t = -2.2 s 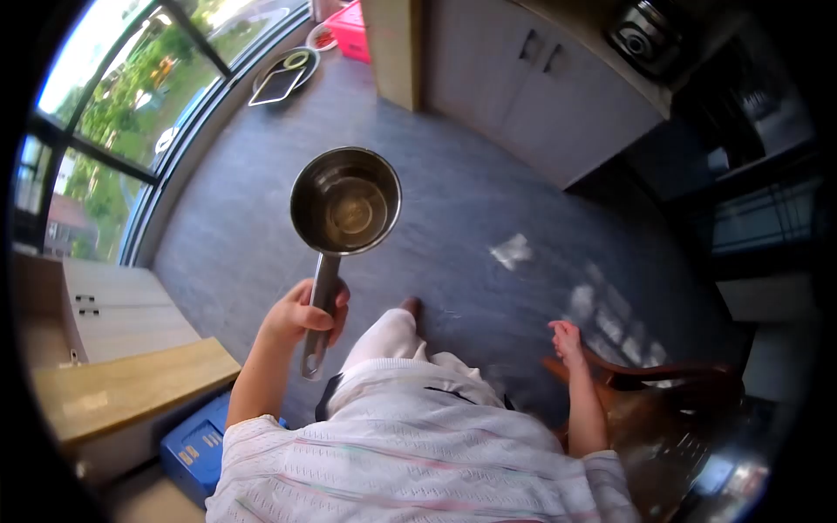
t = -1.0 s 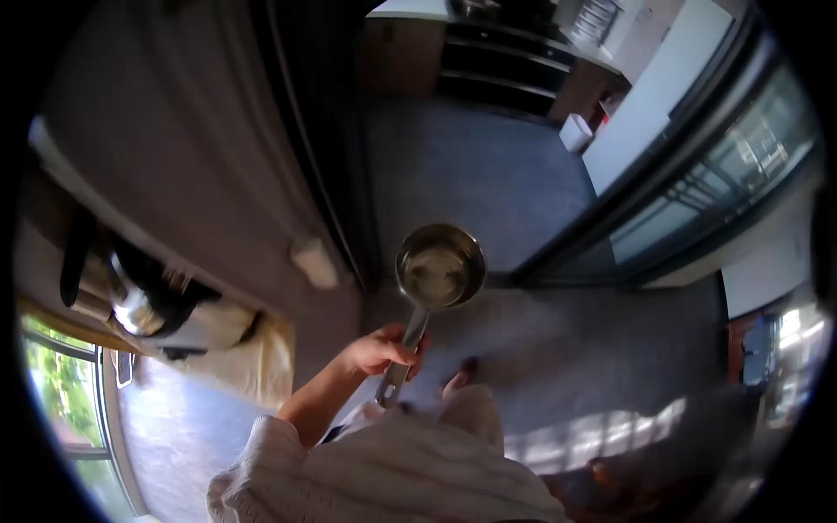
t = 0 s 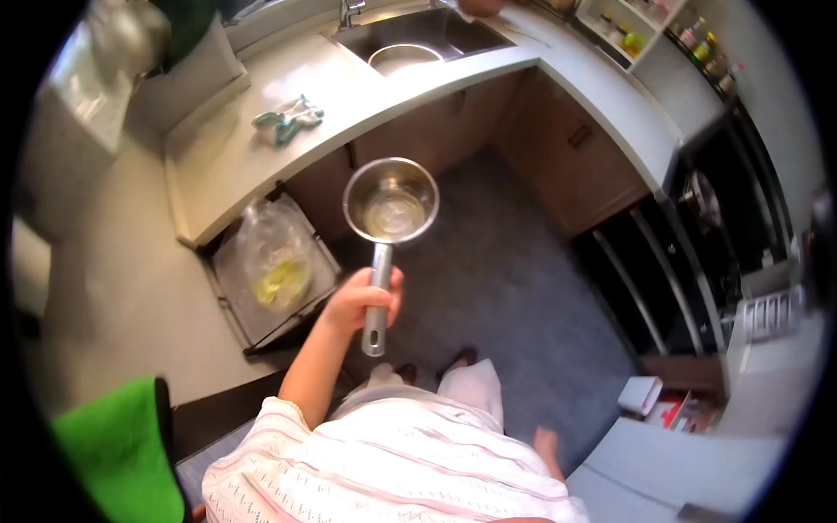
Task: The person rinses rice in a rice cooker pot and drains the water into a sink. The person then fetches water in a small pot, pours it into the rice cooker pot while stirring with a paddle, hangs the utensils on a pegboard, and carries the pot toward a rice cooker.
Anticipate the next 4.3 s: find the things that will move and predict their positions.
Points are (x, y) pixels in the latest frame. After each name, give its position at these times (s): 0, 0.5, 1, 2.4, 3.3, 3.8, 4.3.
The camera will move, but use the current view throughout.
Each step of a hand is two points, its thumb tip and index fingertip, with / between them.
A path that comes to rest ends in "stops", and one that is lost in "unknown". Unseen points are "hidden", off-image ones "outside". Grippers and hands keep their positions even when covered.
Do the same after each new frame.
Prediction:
small steel saucepan: (391, 205) (375, 78) (340, 71) (373, 29) stops
white rice paddle: hidden (528, 35) (528, 35) outside outside outside outside
left hand: (387, 295)/(395, 281) (387, 119)/(387, 116) (364, 97)/(360, 100) outside outside outside (454, 3)/(456, 6)
right hand: (538, 426)/(537, 437) (605, 177)/(604, 187) (548, 56)/(546, 57) outside outside outside outside

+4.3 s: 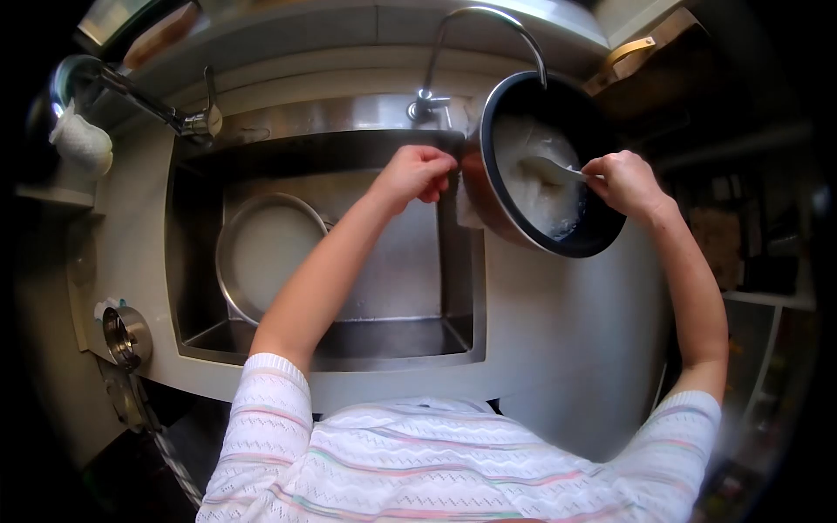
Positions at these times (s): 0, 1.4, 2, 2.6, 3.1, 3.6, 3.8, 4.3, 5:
white rice paddle: (551, 170) (559, 135) (540, 211) (553, 128) (537, 209) (562, 149) (561, 139) (538, 212) (555, 143)
left hand: (451, 160)/(455, 168) (486, 162)/(483, 189) (495, 176)/(494, 200) stops
right hand: (595, 182)/(587, 173) (596, 155)/(592, 148) (587, 221)/(575, 213) (597, 144)/(591, 138) (573, 213)/(566, 215) (590, 164)/(584, 157) (599, 154)/(593, 149) (583, 219)/(572, 216) (586, 162)/(580, 154)

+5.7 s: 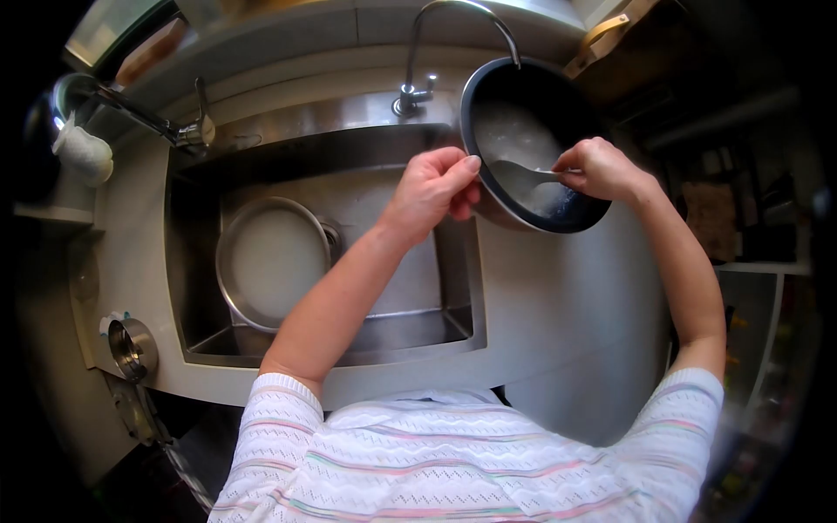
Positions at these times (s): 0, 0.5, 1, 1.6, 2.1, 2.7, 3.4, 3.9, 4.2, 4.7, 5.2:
rice cooker inner pot: (535, 145) (537, 145) (537, 146) (539, 148) (540, 154) (403, 300) (272, 343) (259, 343) stops
white rice paddle: (523, 174) (543, 142) (530, 164) (574, 135) (625, 103) (566, 154) (228, 194) (174, 193) (168, 192) (162, 186) (153, 190)
left hand: (477, 156)/(478, 178) (476, 158)/(478, 178) (478, 157)/(479, 177) (479, 153)/(475, 168) (477, 145)/(471, 120) (315, 313)/(329, 276) (243, 355)/(251, 333) (248, 357)/(258, 338) stops
right hand: (569, 178)/(557, 171) (589, 154)/(580, 150) (580, 175)/(574, 168) (615, 175)/(621, 165) (604, 162)/(606, 162) (521, 278)/(529, 264) (298, 314)/(313, 299) (246, 312)/(267, 291) (240, 315)/(261, 286) (233, 313)/(258, 282) (226, 318)/(251, 289)

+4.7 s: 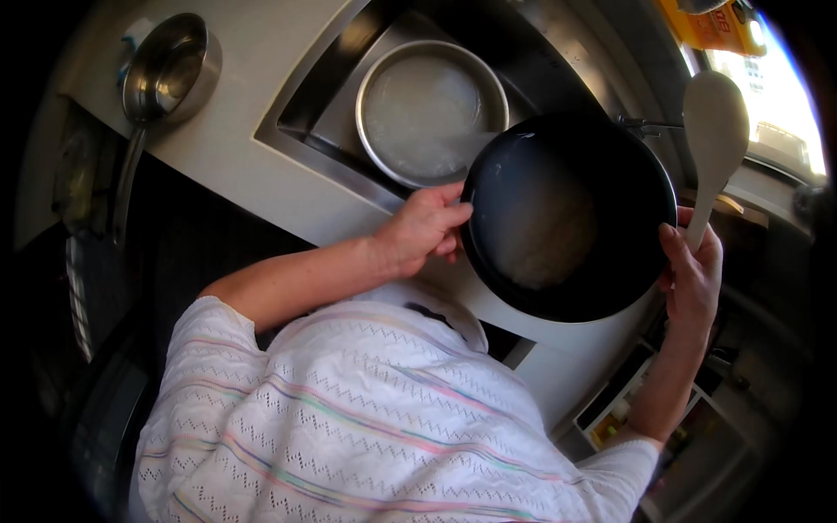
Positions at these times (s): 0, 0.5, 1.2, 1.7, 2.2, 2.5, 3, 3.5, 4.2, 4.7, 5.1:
white rice paddle: (715, 135) (718, 133) (719, 127) (716, 124) (709, 117) (706, 116) (700, 110) (692, 100) (686, 95) (683, 92) (681, 88)
left hand: (474, 207)/(492, 195) (475, 207)/(494, 201) (476, 214)/(494, 207) (477, 214)/(494, 207) (477, 217)/(491, 214) (478, 217)/(490, 218) (477, 218)/(489, 220) stops
right hand: (668, 221)/(664, 210) (669, 223)/(669, 214) (674, 226)/(670, 212) (674, 225)/(671, 211) (672, 218)/(668, 207) (672, 217)/(667, 206) (668, 209)/(669, 203) (667, 203)/(667, 196) (666, 198)/(669, 193) stops

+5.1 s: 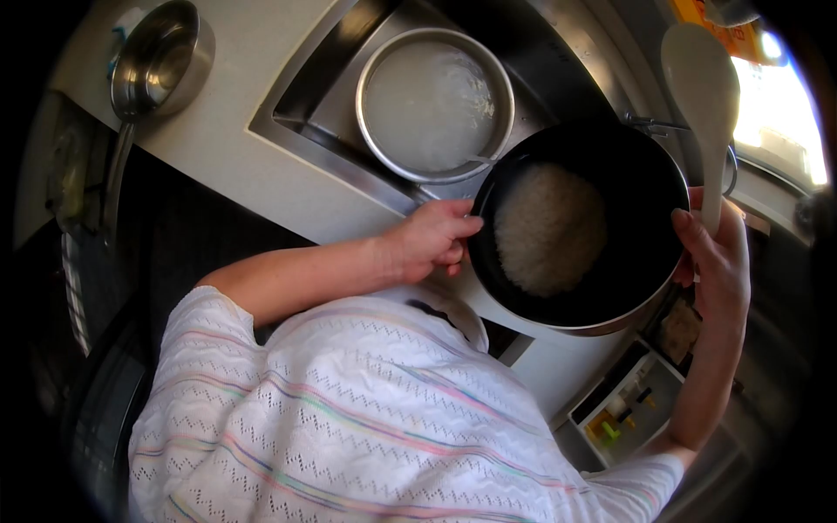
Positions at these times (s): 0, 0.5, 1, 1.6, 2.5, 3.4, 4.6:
white rice paddle: (702, 98) (698, 95) (694, 88) (689, 82) (684, 73) (675, 64) (668, 58)
right hand: (680, 205)/(682, 197) (678, 202)/(681, 197) (675, 197)/(679, 198) (672, 190)/(680, 198) (670, 187)/(678, 194) (666, 182)/(675, 193) (663, 176)/(663, 175)

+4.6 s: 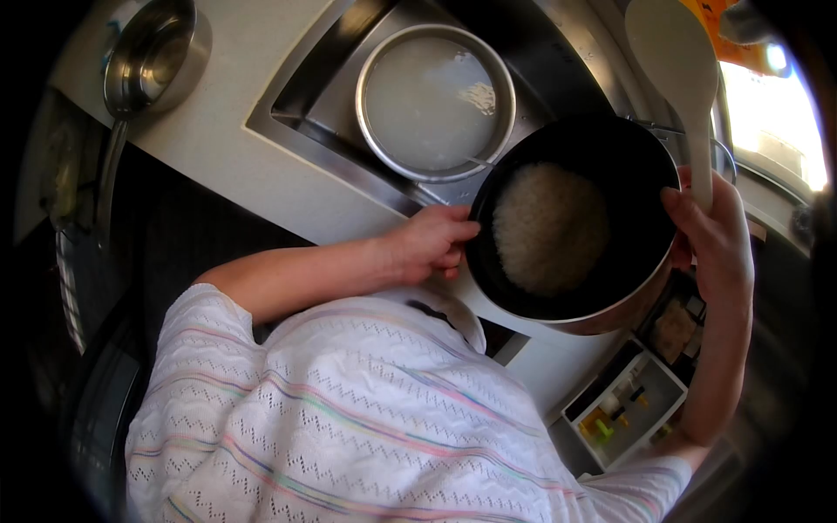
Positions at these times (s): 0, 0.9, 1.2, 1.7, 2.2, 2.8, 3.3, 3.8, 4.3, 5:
rice cooker inner pot: (574, 221) (580, 219) (610, 234) (659, 369) (636, 373) (644, 323) stops
white rice paddle: (676, 67) (707, 130) (686, 252) (650, 396) (637, 423) (648, 369) (667, 349) (637, 296) (649, 304) (649, 306)
white cloth: hidden hidden (629, 197) (629, 197) (629, 206) (593, 263) (614, 311) hidden hidden hidden
left hand: (480, 224)/(489, 231) (479, 203)/(490, 186) (564, 223)/(581, 159) (668, 340)/(672, 325) (618, 254)/(616, 251) (559, 288)/(574, 287) (634, 300)/(632, 282) (638, 303)/(644, 274) stops
right hand: (667, 185)/(666, 183) (661, 229)/(665, 224) (616, 271)/(623, 261) (611, 388)/(613, 388) (609, 406)/(612, 407) (618, 352)/(621, 356) (640, 365)/(636, 355) (634, 324)/(638, 313) (635, 333)/(638, 325) (636, 335)/(638, 327)

